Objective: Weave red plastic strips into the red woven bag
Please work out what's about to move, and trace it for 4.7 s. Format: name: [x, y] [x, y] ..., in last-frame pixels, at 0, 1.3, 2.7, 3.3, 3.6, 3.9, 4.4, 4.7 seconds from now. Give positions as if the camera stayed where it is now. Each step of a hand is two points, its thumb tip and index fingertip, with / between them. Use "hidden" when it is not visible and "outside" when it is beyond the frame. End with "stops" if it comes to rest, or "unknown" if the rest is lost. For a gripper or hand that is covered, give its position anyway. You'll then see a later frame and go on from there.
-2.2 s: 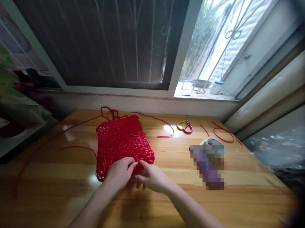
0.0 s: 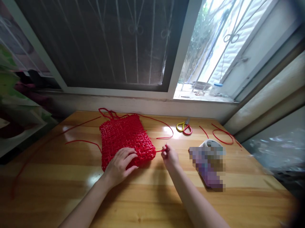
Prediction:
red plastic weaving strip: [160, 151] [156, 149] [146, 158] [148, 154] [158, 147] [162, 146] [164, 146] [164, 154]
left hand: [135, 165]/[138, 157] [153, 151]/[154, 154] [141, 158]/[140, 163] [142, 156]/[141, 162] [146, 158]/[141, 146] [142, 160]/[142, 149] [142, 162]/[143, 154] [139, 162]/[141, 157]
right hand: [166, 142]/[166, 147] [158, 144]/[159, 146] [149, 166]/[145, 157] [147, 153]/[150, 156] [159, 144]/[160, 149] [171, 141]/[170, 146] [158, 146]/[159, 146] [156, 155]/[156, 153]

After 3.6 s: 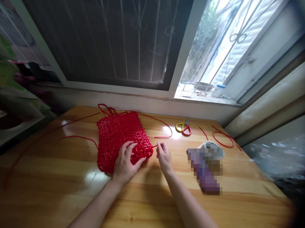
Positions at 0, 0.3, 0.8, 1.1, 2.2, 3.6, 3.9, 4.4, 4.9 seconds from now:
red plastic weaving strip: [155, 146] [160, 146] [161, 146] [161, 154] [146, 168] [140, 156] stops
left hand: [142, 157]/[138, 144] [138, 158]/[138, 148] [138, 161]/[140, 153] [135, 161]/[137, 155] [133, 156]/[137, 152] [142, 178]/[140, 164] [141, 180]/[138, 165] [140, 176]/[138, 163] [139, 171]/[143, 162]
right hand: [157, 143]/[157, 148] [169, 141]/[168, 146] [156, 145]/[156, 145] [153, 154]/[153, 152] [153, 173]/[147, 168] [140, 156]/[142, 159] [142, 155]/[140, 161] [140, 156]/[140, 157] [140, 156]/[141, 159]

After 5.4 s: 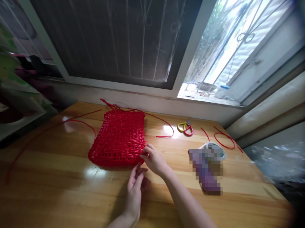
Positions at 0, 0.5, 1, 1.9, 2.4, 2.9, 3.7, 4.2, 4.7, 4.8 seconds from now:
red plastic weaving strip: [142, 158] [143, 160] [148, 173] [154, 171] [154, 171] [149, 162] [150, 172] [144, 171] [141, 160] [141, 161]
left hand: [144, 172]/[140, 163] [145, 164]/[142, 166] [151, 183]/[150, 185] [138, 154]/[133, 137] [133, 154]/[134, 141] [132, 152]/[132, 143] [138, 154]/[140, 151] [133, 152]/[138, 150] [137, 149]/[138, 149] [140, 148]/[139, 149]
right hand: [142, 156]/[143, 157] [142, 159]/[143, 161] [144, 154]/[144, 153] [146, 166]/[150, 168] [144, 164]/[146, 168] [146, 160]/[148, 164] [141, 163]/[141, 167] [138, 159]/[138, 166] [141, 159]/[142, 166] [141, 159]/[142, 166]

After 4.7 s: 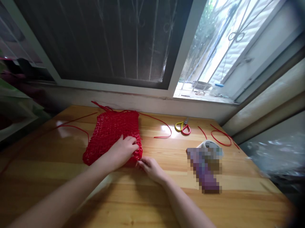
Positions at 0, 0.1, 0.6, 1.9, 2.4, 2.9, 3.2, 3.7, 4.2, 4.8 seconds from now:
red woven bag: [115, 137] [115, 137] [116, 136] [115, 139] [113, 134] [132, 128] [141, 125] [134, 138] [134, 140] [132, 136]
red plastic weaving strip: [138, 164] [138, 164] [138, 164] [142, 164] [149, 167] [176, 182] [176, 182] [176, 182] [176, 182] [139, 187]
left hand: [134, 152]/[135, 152] [137, 151]/[137, 152] [138, 153]/[137, 155] [122, 160]/[127, 144] [120, 149]/[129, 136] [144, 139]/[148, 135] [167, 129]/[167, 133] [148, 153]/[160, 149] [135, 180]/[138, 171] [138, 169]/[137, 165]
right hand: [139, 162]/[140, 169] [139, 161]/[140, 169] [139, 162]/[138, 167] [142, 169]/[142, 170] [148, 163]/[148, 164] [157, 147]/[151, 138] [154, 153]/[145, 145] [132, 171]/[125, 170] unknown

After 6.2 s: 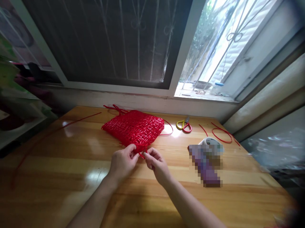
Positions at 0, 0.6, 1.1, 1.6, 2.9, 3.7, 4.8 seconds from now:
red plastic weaving strip: [142, 156] [141, 157] [141, 157] [143, 161] [139, 155] [140, 162] [137, 161]
right hand: [146, 154]/[148, 159] [143, 156]/[146, 160] [143, 160]/[146, 163] [145, 158]/[148, 162] [140, 158]/[142, 166] [138, 160]/[136, 167] [139, 162]/[142, 169]

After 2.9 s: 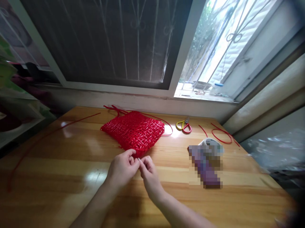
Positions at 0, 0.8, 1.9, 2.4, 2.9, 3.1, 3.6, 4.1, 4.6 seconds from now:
red plastic weaving strip: [139, 158] [137, 166] [138, 168] [136, 167] [138, 160] [136, 163] [135, 170] [128, 171] [126, 166]
left hand: [137, 159]/[137, 156] [137, 156]/[134, 159] [137, 158]/[137, 161] [136, 156]/[135, 160] [137, 158]/[135, 159] [136, 158]/[134, 160] [135, 159]/[132, 164] [129, 158]/[127, 163] [122, 161]/[124, 164]
right hand: [140, 159]/[142, 168] [138, 162]/[136, 169] [138, 164]/[142, 171] [137, 162]/[139, 170] [136, 162]/[137, 168] [137, 164]/[137, 169] [137, 169]/[136, 171] [128, 177]/[124, 176] [127, 170]/[126, 171]

